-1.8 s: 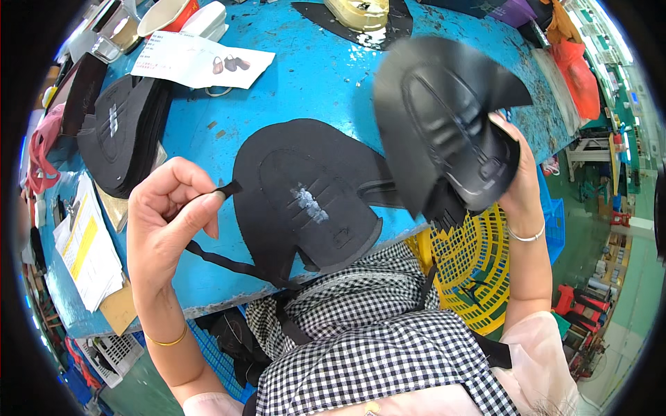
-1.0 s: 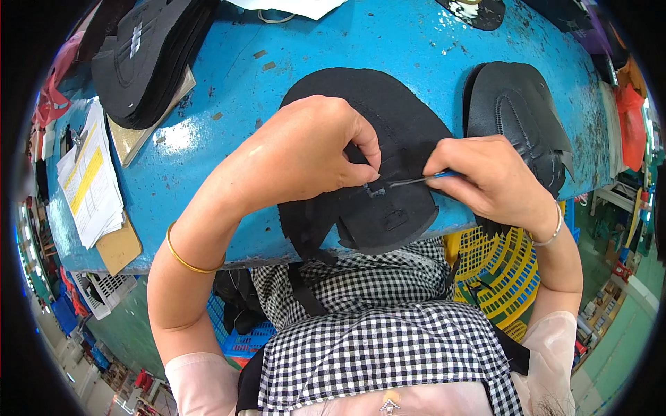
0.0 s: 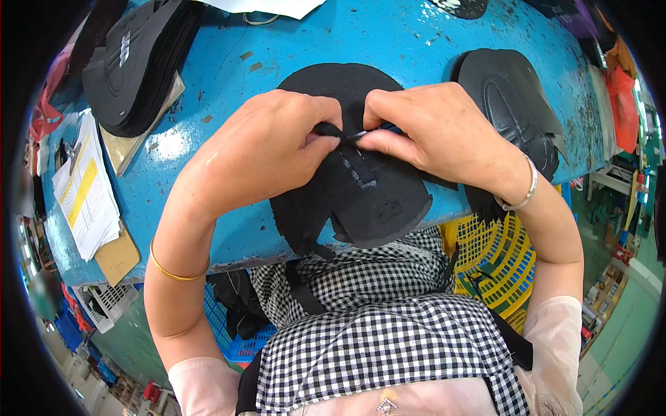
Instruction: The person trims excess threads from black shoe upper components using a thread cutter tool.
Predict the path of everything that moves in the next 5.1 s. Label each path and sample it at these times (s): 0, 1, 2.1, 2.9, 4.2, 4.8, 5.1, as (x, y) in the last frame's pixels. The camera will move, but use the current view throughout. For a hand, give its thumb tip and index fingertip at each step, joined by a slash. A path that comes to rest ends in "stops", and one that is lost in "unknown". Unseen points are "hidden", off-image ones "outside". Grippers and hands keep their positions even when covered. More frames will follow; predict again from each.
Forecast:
blue-handled thread cutter: (366, 133) (576, 63) (590, 110) (533, 52) (495, 152) (434, 139) (437, 142)
black fabric strip: (327, 130) hidden hidden hidden (66, 274) (274, 160) (274, 153)
black shoe upper: (354, 164) (510, 48) (538, 64) (520, 124) (526, 109) stops
left hand: (328, 141)/(327, 125) (420, 232)/(428, 232) (462, 191)/(455, 190) (456, 198)/(449, 195) unknown
right hand: (369, 144)/(383, 121) (544, 55)/(528, 58) (582, 100)/(570, 105) (529, 62)/(531, 49) (493, 144)/(478, 123) (410, 156)/(425, 136) (412, 151)/(427, 132)

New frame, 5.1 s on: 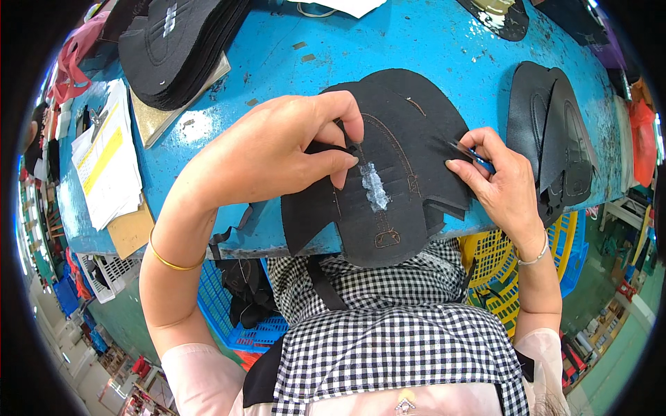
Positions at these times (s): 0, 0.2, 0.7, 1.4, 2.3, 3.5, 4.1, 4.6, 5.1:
blue-handled thread cutter: (476, 157) (510, 179) (437, 216) (430, 203) (417, 159) hidden (591, 172) (451, 176) (414, 193)
black fabric strip: (323, 147) (323, 168) (341, 182) (376, 176) (366, 142) (211, 168) (341, 160) (364, 175) (368, 168)
black shoe upper with orange stitching: (371, 182) (371, 182) (371, 182) (371, 182) (371, 182) (429, 127) (535, 142) stops
left hand: (345, 160)/(345, 141) (355, 190)/(352, 168) (374, 211)/(367, 198) (375, 190)/(375, 178) (353, 150)/(361, 143) (247, 86)/(262, 72) (355, 186)/(353, 174) (368, 197)/(370, 187) (368, 174)/(369, 160)
right hand: (451, 163)/(467, 146) (469, 165)/(476, 153) (406, 226)/(402, 212) (432, 207)/(439, 195) (414, 174)/(435, 153) (433, 162)/(435, 159) (581, 180)/(578, 162) (443, 184)/(449, 179) (423, 195)/(424, 185)

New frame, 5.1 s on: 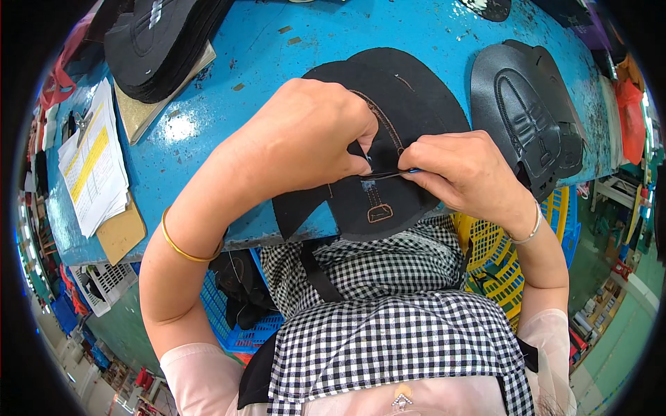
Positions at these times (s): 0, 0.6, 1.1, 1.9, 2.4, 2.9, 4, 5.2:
blue-handled thread cutter: (404, 172) (430, 135) (419, 162) (390, 147) (399, 135) (412, 156) hidden hidden
black fabric strip: (356, 150) (357, 170) (355, 153) (344, 126) (334, 121) (316, 104) (197, 220) (172, 225)
black shoe upper with orange stitching: (523, 118) (523, 118) (523, 118) (523, 118) (523, 118) (523, 118) (506, 97) (565, 145)
black shoe upper with orange stitching: (364, 168) (364, 168) (364, 168) (364, 168) (364, 168) (364, 168) (364, 168) (469, 85)
left hand: (356, 155)/(356, 142) (358, 189)/(364, 181) (356, 169)/(360, 160) (341, 135)/(338, 121) (339, 132)/(334, 118) (335, 114)/(331, 104) (167, 191)/(172, 185) (134, 189)/(136, 186)
right hand: (413, 174)/(414, 164) (419, 144)/(423, 139) (415, 162)/(418, 152) (397, 154)/(406, 141) (387, 151)/(405, 129) (425, 159)/(423, 141) (518, 87)/(531, 71) (498, 117)/(478, 116)

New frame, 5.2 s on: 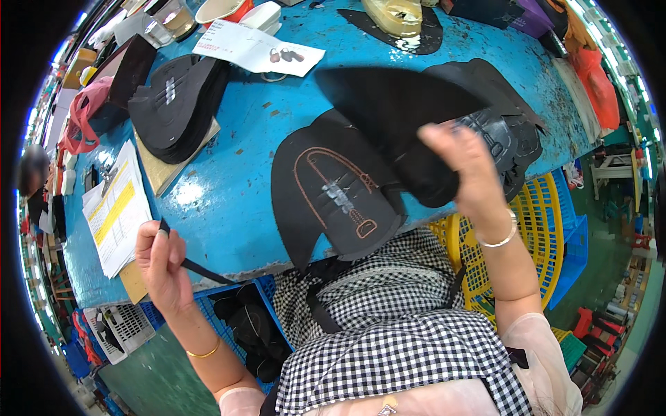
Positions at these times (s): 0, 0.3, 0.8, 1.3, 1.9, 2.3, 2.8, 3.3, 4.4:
blue-handled thread cutter: hidden (541, 126) (444, 152) (377, 205) (363, 186) (356, 174) (314, 242) hidden (376, 215)
black fabric strip: (189, 264) (201, 245) (320, 204) (332, 198) (322, 184) (315, 181) (211, 197) (235, 205) (318, 185)
black shoe upper with orange stitching: (406, 120) (467, 126) (467, 126) (467, 126) (467, 126) (467, 126) (467, 126) hidden hidden
black shoe upper with orange stitching: (335, 193) (335, 193) (335, 193) (335, 193) (335, 193) (335, 193) (335, 193) (479, 127) (475, 133)
left hand: (159, 233)/(160, 231) (206, 205)/(200, 208) (332, 222)/(330, 214) (337, 210)/(336, 198) (319, 194)/(316, 182) (315, 187)/(310, 180) (209, 128)/(219, 113) (280, 168)/(274, 166) (322, 194)/(319, 181)
right hand: (430, 137)/(417, 142) (533, 121)/(526, 119) (434, 163)/(435, 152) (386, 204)/(385, 192) (367, 189)/(367, 175) (350, 189)/(360, 168) (336, 222)/(337, 210) (535, 117)/(524, 115) (383, 208)/(383, 200)

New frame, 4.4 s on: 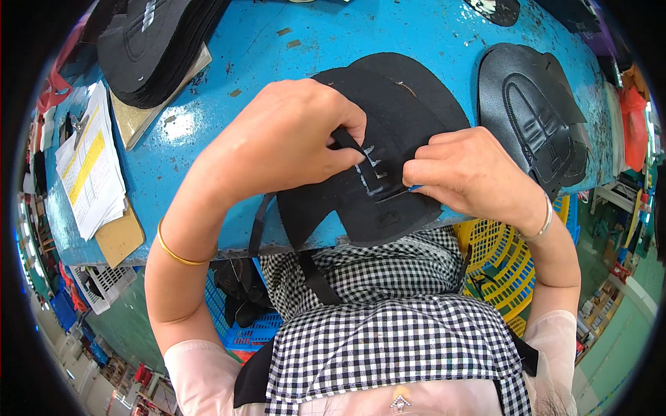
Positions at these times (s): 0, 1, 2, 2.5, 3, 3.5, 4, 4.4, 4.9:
blue-handled thread cutter: (408, 189) hidden (584, 84) (584, 86) (597, 133) (571, 138) (577, 148) (446, 103) (421, 148)
black fabric strip: (343, 138) (308, 118) hidden hidden hidden (293, 255) (132, 175) (233, 138) (332, 214)
black shoe upper: (368, 172) (368, 172) (546, 56) (541, 51) (551, 99) (507, 105) (524, 111) stops
left hand: (347, 150)/(346, 133) (337, 130)/(334, 117) (495, 164)/(491, 157) (479, 170)/(475, 167) (487, 196)/(491, 193) (266, 224)/(297, 212) (121, 98)/(128, 84) (289, 145)/(277, 138) (340, 238)/(342, 227)
right hand: (416, 181)/(421, 174) (366, 197)/(368, 175) (574, 74)/(563, 78) (573, 75)/(562, 79) (591, 129)/(580, 120) (558, 125)/(566, 117) (560, 135)/(559, 126) (445, 114)/(447, 97) (422, 159)/(423, 142)

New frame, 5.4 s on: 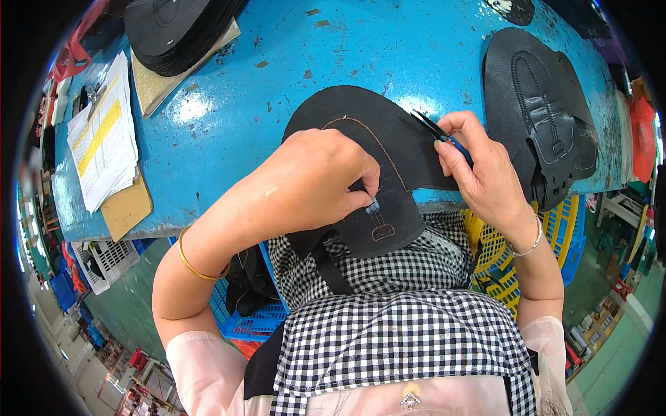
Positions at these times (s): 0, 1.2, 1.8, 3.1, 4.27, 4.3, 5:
blue-handled thread cutter: (442, 135) (432, 136) (407, 192) (393, 145) hidden hidden (592, 119)
black fabric strip: (357, 185) (359, 171) (343, 152) (340, 134) (305, 117) (352, 117) hidden
black shoe upper with orange stitching: (366, 177) (366, 177) (366, 177) (366, 177) (564, 54) (597, 63) (510, 115)
left hand: (360, 197)/(362, 189) (361, 188)/(361, 180) (349, 162)/(344, 146) (342, 147)/(344, 134) (271, 53)/(288, 41) (317, 46)/(338, 34) (490, 92)/(492, 32)
right hand: (439, 145)/(441, 130) (434, 149)/(437, 132) (413, 191)/(415, 182) (387, 158)/(405, 136) (554, 92)/(543, 72) (584, 95)/(572, 75) (588, 112)/(581, 121)

